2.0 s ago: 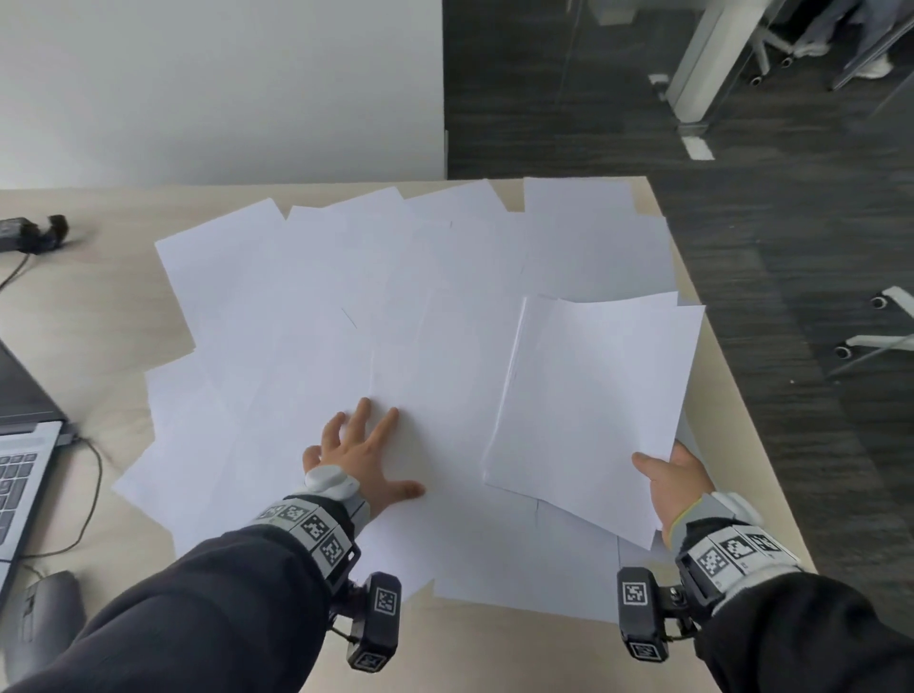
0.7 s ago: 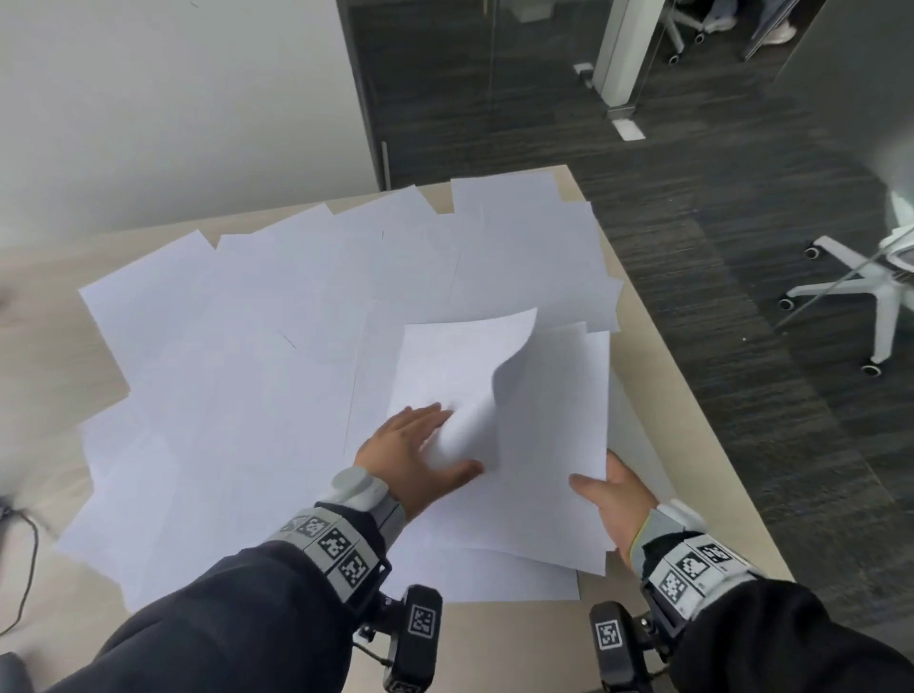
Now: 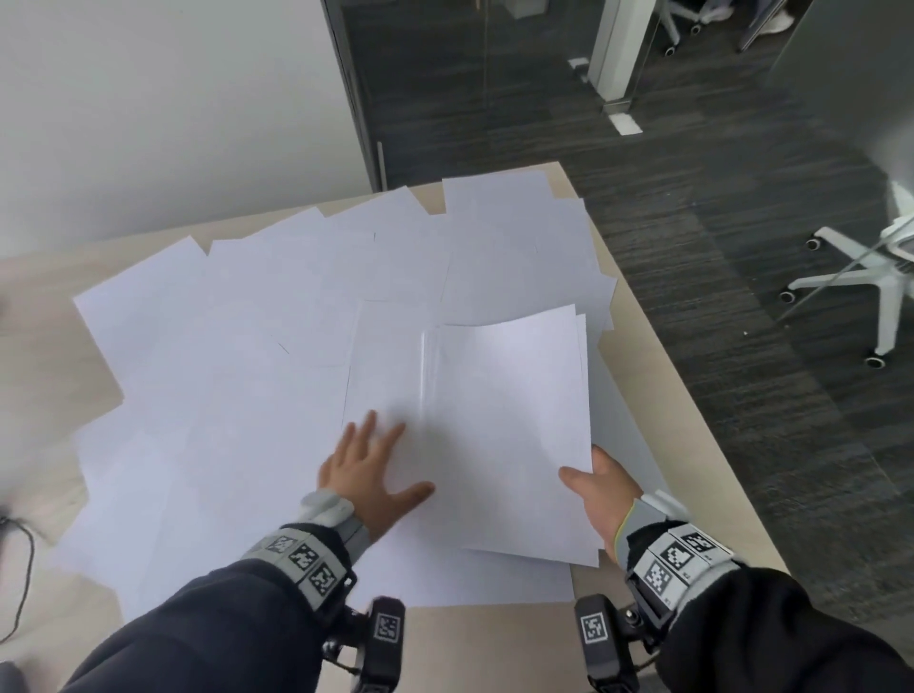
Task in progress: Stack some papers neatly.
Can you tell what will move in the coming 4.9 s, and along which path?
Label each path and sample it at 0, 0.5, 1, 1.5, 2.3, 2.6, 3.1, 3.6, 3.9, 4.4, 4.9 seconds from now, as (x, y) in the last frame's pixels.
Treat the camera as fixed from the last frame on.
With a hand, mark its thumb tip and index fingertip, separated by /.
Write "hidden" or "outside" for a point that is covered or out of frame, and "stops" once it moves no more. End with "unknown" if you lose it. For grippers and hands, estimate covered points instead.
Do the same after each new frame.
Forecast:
stack of white paper: (507, 436) (433, 419) (420, 407) (405, 413) (327, 457) (311, 458) (336, 466) (415, 429) (541, 403) (585, 423) (602, 423)
white paper sheet: hidden (259, 476) (251, 482) (248, 486) (283, 475) (282, 476) hidden hidden hidden hidden hidden
left hand: (429, 482)/(397, 416) (308, 588)/(247, 478) (279, 556)/(230, 479) (263, 544)/(226, 482) (286, 493)/(249, 438) (220, 454)/(201, 437) (261, 481)/(251, 434) (348, 445)/(351, 424) (404, 449)/(402, 410) (480, 489)/(427, 406) (450, 443)/(421, 411)
right hand: (565, 471)/(555, 450) (485, 448)/(475, 427) (468, 438)/(459, 422) (445, 446)/(438, 427) (362, 483)/(356, 463) (364, 483)/(359, 457) (386, 480)/(389, 472) (466, 493)/(461, 463) (582, 473)/(579, 444) (632, 487)/(629, 454) (653, 486)/(648, 450)

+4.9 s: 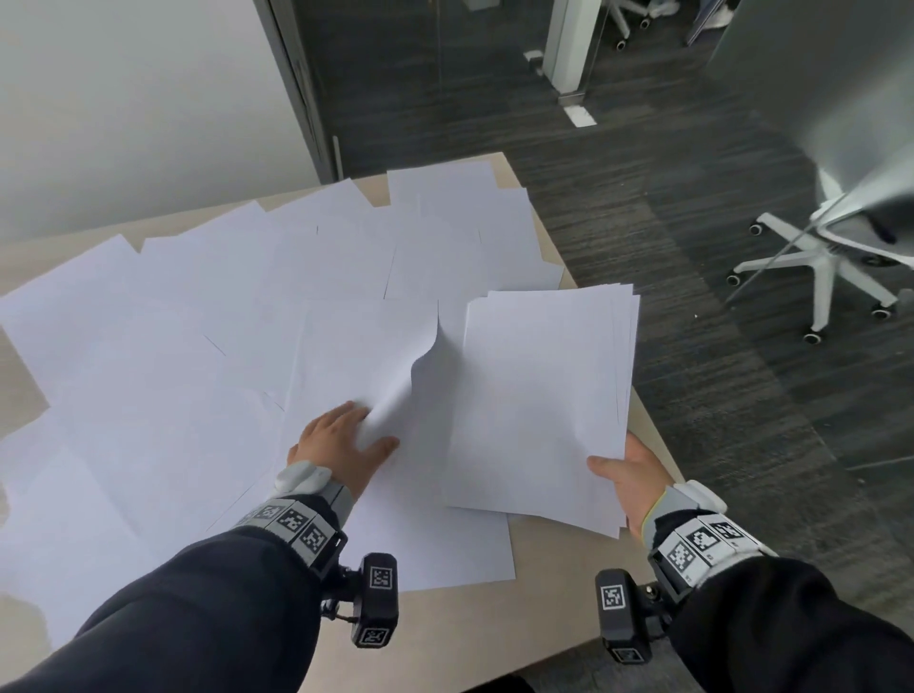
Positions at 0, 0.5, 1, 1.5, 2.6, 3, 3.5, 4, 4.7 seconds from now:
stack of white paper: (543, 406) (484, 421) (470, 412) (491, 379) (476, 370) (485, 376) (477, 387) (463, 429) (455, 362)
white paper sheet: (368, 393) (469, 421) hidden hidden hidden hidden hidden hidden hidden
white paper sheet: hidden (314, 308) (314, 308) (314, 308) (320, 303) (404, 338) (477, 389) hidden hidden
left hand: (392, 433)/(366, 404) (506, 493)/(480, 435) (403, 424)/(368, 388) (354, 385)/(294, 344) (305, 357)/(291, 349) (419, 396)/(402, 386) (478, 479)/(480, 418) (404, 412)/(399, 399) (387, 396)/(382, 368)
right hand: (590, 464)/(585, 430) (542, 422)/(529, 438) (524, 466)/(518, 437) (523, 430)/(524, 402) (517, 418)/(519, 395) (515, 416)/(514, 394) (512, 425)/(513, 405) (518, 479)/(512, 451) (512, 395)/(513, 390)

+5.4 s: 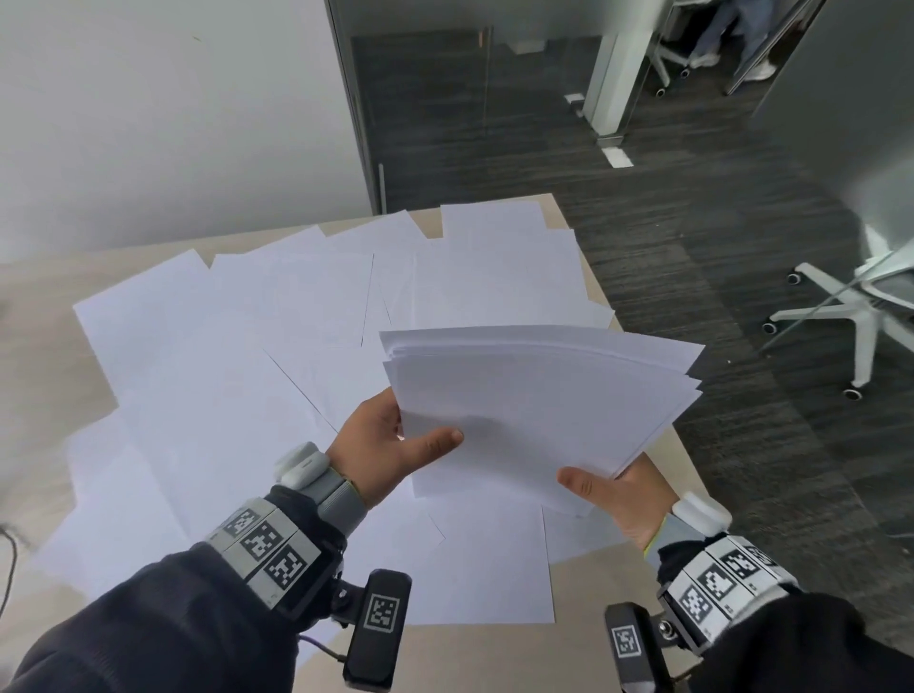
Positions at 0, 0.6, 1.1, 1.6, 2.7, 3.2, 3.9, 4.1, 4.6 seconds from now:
stack of white paper: (521, 419) (529, 429) (527, 385) (583, 441) (617, 467) (645, 431) stops
white paper sheet: hidden hidden hidden hidden (505, 372) (505, 372) (505, 372) (518, 367) (583, 379)
left hand: (456, 433)/(450, 393) (450, 388)/(459, 362) (461, 424)/(460, 424) (505, 474)/(490, 447) (463, 530)/(425, 446) (478, 453)/(460, 406) (546, 438)/(520, 373) (533, 420)/(515, 372) (594, 434)/(561, 390)
right hand: (554, 466)/(559, 458) (554, 488)/(560, 472) (562, 465)/(561, 455) (637, 503)/(633, 481) (684, 532)/(676, 508) (674, 505)/(679, 483) (679, 498)/(682, 479) (684, 498)/(688, 478) (667, 481)/(674, 464)

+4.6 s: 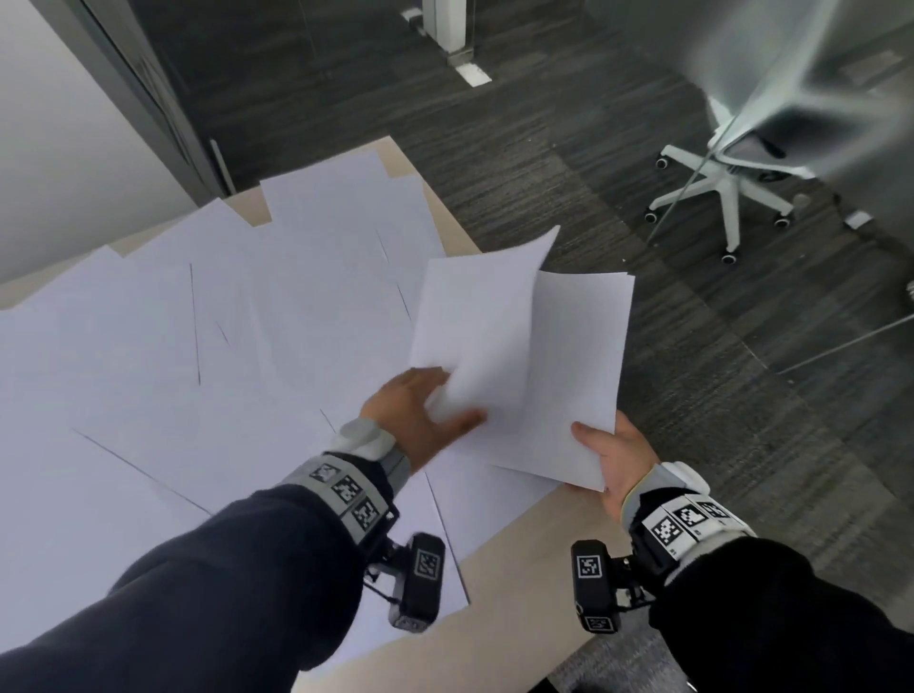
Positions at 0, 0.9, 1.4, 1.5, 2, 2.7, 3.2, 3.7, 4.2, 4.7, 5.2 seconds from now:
stack of white paper: (543, 374) (530, 380) (530, 380) (531, 380) (530, 384) (527, 402) (539, 387) (452, 410) (461, 405) (461, 408) (433, 418)
white paper sheet: (326, 314) (326, 314) (327, 304) (328, 302) (325, 305) (519, 417) hidden hidden hidden hidden hidden
white paper sheet: hidden hidden hidden hidden hidden (285, 445) (285, 445) (285, 445) (285, 445) (286, 441) (309, 409)
left hand: (482, 407)/(444, 364) (391, 365)/(314, 327) (379, 369)/(318, 334) (373, 369)/(318, 335) (348, 350)/(310, 345) (514, 519)/(490, 443) (360, 518)/(269, 469) (339, 522)/(258, 473) (359, 525)/(270, 472) (329, 527)/(251, 471) (326, 507)/(280, 476)
right hand: (571, 424)/(574, 403) (570, 432)/(570, 415) (573, 432)/(573, 414) (573, 431)/(572, 414) (573, 435)/(573, 415) (596, 424)/(585, 438) (578, 451)/(570, 433) (516, 448)/(505, 435) (521, 440)/(511, 429) (522, 441)/(513, 430) (498, 455)/(485, 440)

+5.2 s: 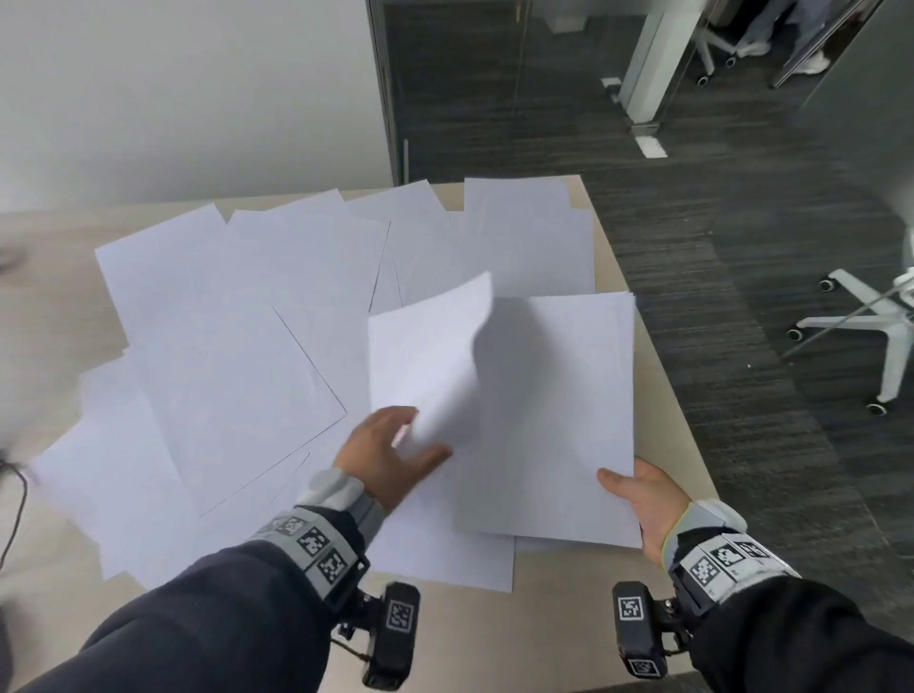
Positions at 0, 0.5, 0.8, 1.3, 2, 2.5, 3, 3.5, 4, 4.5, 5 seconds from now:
stack of white paper: (548, 417) (524, 442) (582, 438) (623, 442) (581, 468) (573, 469) (705, 486) (699, 491) (683, 486) (629, 490) (635, 479)
white paper sheet: (426, 374) (529, 453) hidden hidden hidden hidden hidden hidden hidden hidden hidden
white paper sheet: (426, 532) (424, 523) (423, 518) (434, 464) (530, 425) (560, 464) hidden hidden hidden hidden hidden
white paper sheet: hidden hidden hidden hidden hidden hidden (523, 430) (520, 415) (518, 386) (625, 496) hidden
left hand: (447, 445)/(413, 408) (537, 550)/(524, 459) (499, 575)/(473, 445) (490, 519)/(469, 453) (578, 516)/(558, 458) (571, 516)/(562, 451) (525, 493)/(517, 418) (556, 517)/(526, 417) (523, 444)/(498, 400) (611, 607)/(606, 509) (573, 433)/(524, 387)
right hand: (597, 473)/(589, 455) (576, 469)/(568, 473) (627, 478)/(623, 463) (666, 489)/(666, 474) (614, 497)/(610, 482) (616, 509)/(614, 495) (744, 546)/(747, 527) (734, 550)/(739, 535) (721, 545)/(725, 528) (690, 503)/(676, 513) (686, 540)/(682, 517)

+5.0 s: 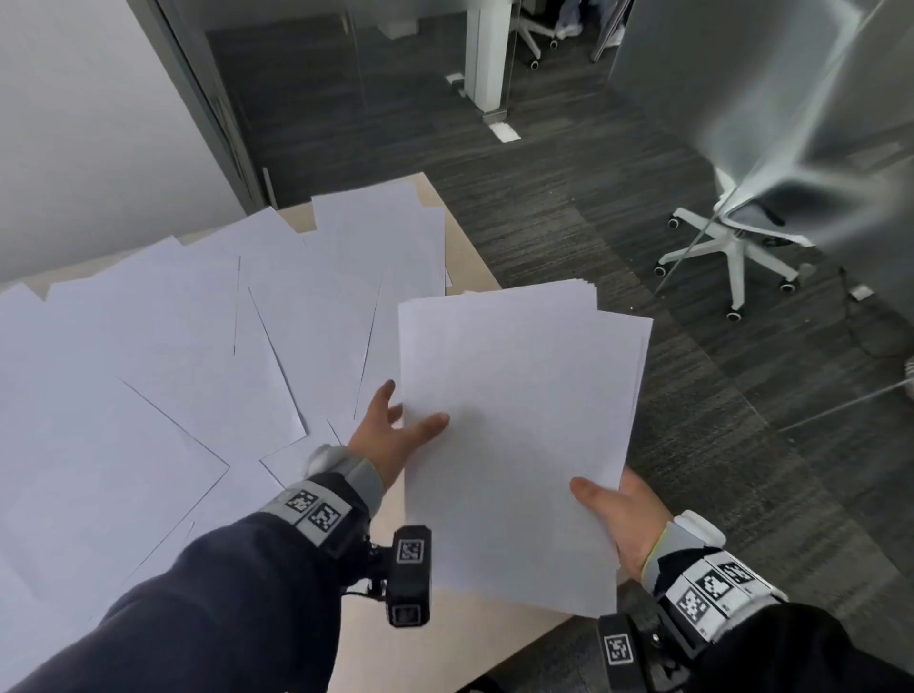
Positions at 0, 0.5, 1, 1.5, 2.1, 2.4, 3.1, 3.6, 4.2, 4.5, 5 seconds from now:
stack of white paper: (517, 440) (484, 369) (482, 406) (494, 405) (529, 471) (520, 461) (506, 449) (490, 450) (484, 440) stops
white paper sheet: (383, 385) (383, 385) (383, 385) (383, 385) (383, 385) (382, 378) (386, 378) (391, 387) (476, 432) hidden hidden
left hand: (448, 417)/(403, 386) (404, 392)/(413, 362) (417, 436)/(415, 392) (448, 437)/(442, 419) (443, 460)/(441, 467) (423, 441)/(377, 381) (423, 421)/(415, 425) (441, 496)/(416, 416) (513, 565)/(530, 487) (438, 431)/(429, 391) (363, 407)/(318, 352)
right hand: (571, 480)/(565, 461) (539, 415)/(542, 394) (531, 425)/(532, 404) (527, 439)/(526, 423) (572, 456)/(569, 455) (572, 450)/(566, 449) (554, 445)/(547, 433) (538, 444)/(532, 440) (524, 423)/(524, 428) (523, 435)/(522, 429) (522, 433)/(522, 425)

